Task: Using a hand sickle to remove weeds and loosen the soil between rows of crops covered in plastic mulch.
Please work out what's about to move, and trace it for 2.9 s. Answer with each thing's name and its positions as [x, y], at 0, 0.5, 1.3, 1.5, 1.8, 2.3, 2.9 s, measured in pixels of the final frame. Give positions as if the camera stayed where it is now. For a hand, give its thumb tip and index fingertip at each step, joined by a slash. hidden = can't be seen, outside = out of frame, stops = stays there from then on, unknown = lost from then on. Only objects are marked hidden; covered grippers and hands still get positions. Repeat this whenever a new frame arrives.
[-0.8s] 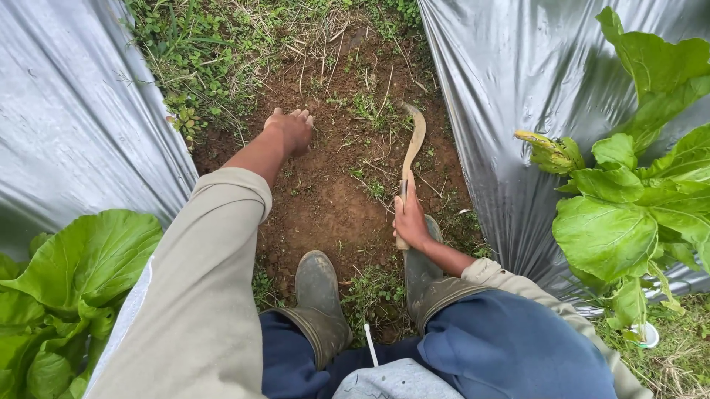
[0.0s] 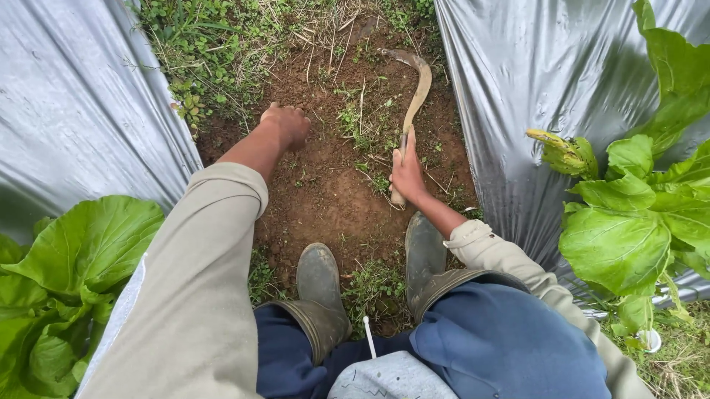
curved hand sickle with wooden handle: [410, 113] [407, 107] [355, 144] [370, 105] [351, 178] outside [340, 53]
left hand: [305, 145]/[302, 127] [283, 145]/[280, 140] [246, 124]/[244, 100] [227, 117]/[216, 83] [201, 105]/[184, 65] [183, 95]/[157, 59] [182, 99]/[155, 62]
right hand: [395, 158]/[407, 131] [392, 146]/[407, 119] [360, 180]/[363, 150] [364, 146]/[375, 115] [362, 205]/[358, 178] [369, 22]/[368, 14] [325, 91]/[335, 80]

